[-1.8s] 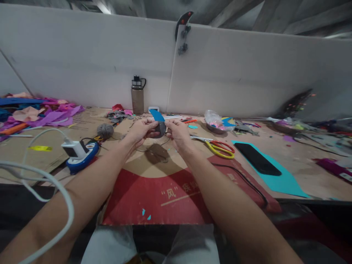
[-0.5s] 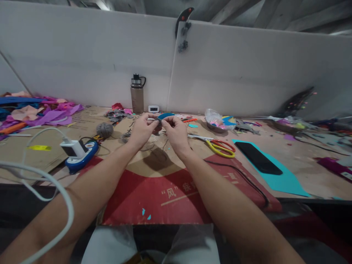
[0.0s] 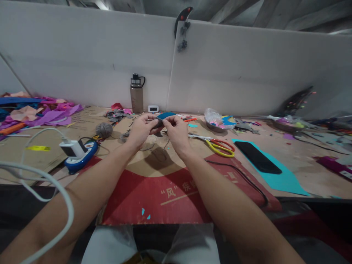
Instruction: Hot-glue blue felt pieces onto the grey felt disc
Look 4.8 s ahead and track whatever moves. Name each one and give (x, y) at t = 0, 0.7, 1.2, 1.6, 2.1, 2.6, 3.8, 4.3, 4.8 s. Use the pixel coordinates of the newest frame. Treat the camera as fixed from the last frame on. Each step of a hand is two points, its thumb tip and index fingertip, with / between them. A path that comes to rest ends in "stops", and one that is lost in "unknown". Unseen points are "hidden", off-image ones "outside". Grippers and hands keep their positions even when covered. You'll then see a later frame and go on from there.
grey disc with blue felt piece and trailing yarn: (161, 120) (147, 112) (145, 110) (146, 110) (149, 113) stops
blue hot glue gun: hidden (182, 137) (176, 134) (176, 127) (175, 114) (172, 116) stops
left hand: (160, 120)/(158, 119) (144, 110)/(143, 111) (141, 107)/(140, 108) (142, 110)/(140, 109) (145, 112)/(144, 112) stops
right hand: (165, 119)/(164, 121) (155, 133)/(153, 139) (177, 133)/(182, 137) unknown

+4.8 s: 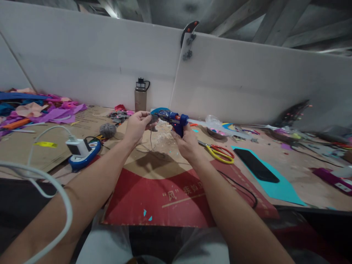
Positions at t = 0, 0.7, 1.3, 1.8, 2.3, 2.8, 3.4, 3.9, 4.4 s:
grey disc with blue felt piece and trailing yarn: (156, 116) (154, 114) (153, 113) (157, 116) (158, 118) (159, 118) (162, 119) (163, 120) (164, 122)
blue hot glue gun: (177, 120) (178, 120) (180, 123) (185, 141) stops
left hand: (153, 115)/(151, 114) (151, 114)/(150, 113) (150, 112)/(149, 112) (154, 118)/(155, 116) (155, 116)/(154, 117) (156, 116)/(155, 117) (157, 117)/(156, 118) (158, 118)/(158, 119) (160, 120)/(162, 120)
right hand: (173, 131)/(173, 122) (174, 130)/(175, 122) (175, 132)/(175, 131) (169, 126)/(172, 128) (159, 125)/(158, 122) (164, 126)/(159, 121) (171, 119)/(168, 121) (171, 119)/(169, 120) (167, 121)/(166, 125)

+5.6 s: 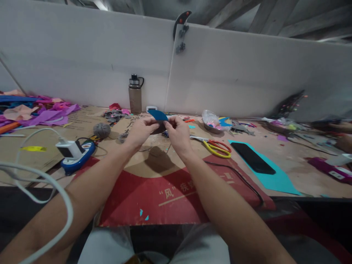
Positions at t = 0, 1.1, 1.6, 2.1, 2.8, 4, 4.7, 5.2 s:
grey disc with blue felt piece and trailing yarn: (159, 121) (145, 116) (143, 114) (144, 115) stops
blue hot glue gun: (180, 138) (180, 138) (173, 135) (172, 130) (170, 119) (170, 119) (172, 118) (174, 118)
left hand: (161, 125)/(164, 123) (144, 114)/(142, 115) (141, 113)/(141, 112) (143, 114)/(142, 115) (148, 118)/(146, 119) (146, 116)/(144, 118) stops
right hand: (166, 121)/(165, 123) (156, 131)/(156, 139) (174, 138)/(179, 141) unknown

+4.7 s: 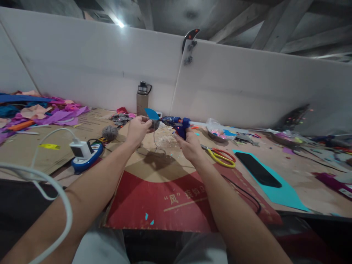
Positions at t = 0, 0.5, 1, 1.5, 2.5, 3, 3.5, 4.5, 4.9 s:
grey disc with blue felt piece and trailing yarn: (153, 120) (154, 120) (156, 121) (162, 123) (165, 127) (167, 127) (167, 127) (168, 127) (170, 128)
blue hot glue gun: (180, 125) (182, 125) (186, 134) (191, 144) stops
left hand: (152, 120)/(151, 121) (153, 120)/(151, 120) (155, 122)/(152, 122) (160, 125)/(159, 125) (165, 127)/(161, 126) (165, 127)/(163, 126) (166, 126)/(166, 127) (174, 134)/(169, 127) (172, 130)/(169, 127)

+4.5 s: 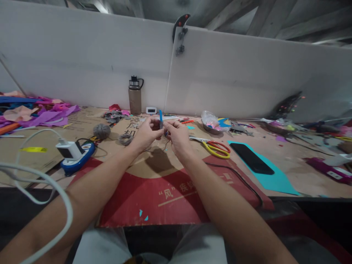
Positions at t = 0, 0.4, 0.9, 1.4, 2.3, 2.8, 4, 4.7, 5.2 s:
grey disc with blue felt piece and trailing yarn: (159, 122) (162, 123) (161, 121) (160, 120) (144, 111) (146, 112) (150, 118) (149, 116) (148, 114)
blue hot glue gun: (183, 138) (183, 138) (183, 138) (183, 138) (172, 136) (181, 122) (171, 118) stops
left hand: (166, 130)/(161, 123) (164, 125)/(161, 123) (158, 122)/(157, 121) (156, 119)/(155, 120) (139, 110)/(140, 111) (141, 112)/(141, 111) (148, 116)/(145, 117) (147, 115)/(145, 116) (146, 114)/(143, 115)
right hand: (165, 122)/(164, 124) (164, 123)/(161, 124) (161, 127)/(156, 122) (160, 129)/(154, 121) (175, 133)/(176, 138) (178, 133)/(178, 130) (166, 129)/(168, 116) stops

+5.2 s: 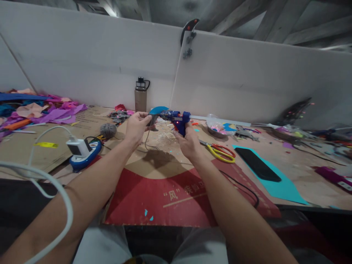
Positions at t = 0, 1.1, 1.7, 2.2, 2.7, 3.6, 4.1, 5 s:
grey disc with blue felt piece and trailing yarn: (155, 115) (156, 115) (163, 120) (164, 121) (164, 122) (166, 122) (169, 123) (158, 120)
blue hot glue gun: (180, 120) (178, 130) (184, 141) hidden hidden hidden hidden hidden
left hand: (153, 115)/(150, 115) (153, 116)/(151, 115) (158, 121)/(158, 119) (162, 121)/(158, 119) (160, 118)/(158, 120) (162, 119)/(162, 120) (163, 124)/(165, 120) (159, 119)/(159, 121)
right hand: (174, 130)/(176, 118) (173, 137)/(176, 136) (155, 132)/(162, 125) (167, 123)/(167, 124) (167, 124)/(167, 126) (173, 122)/(172, 124) (175, 122)/(177, 126) (177, 127)/(178, 129)

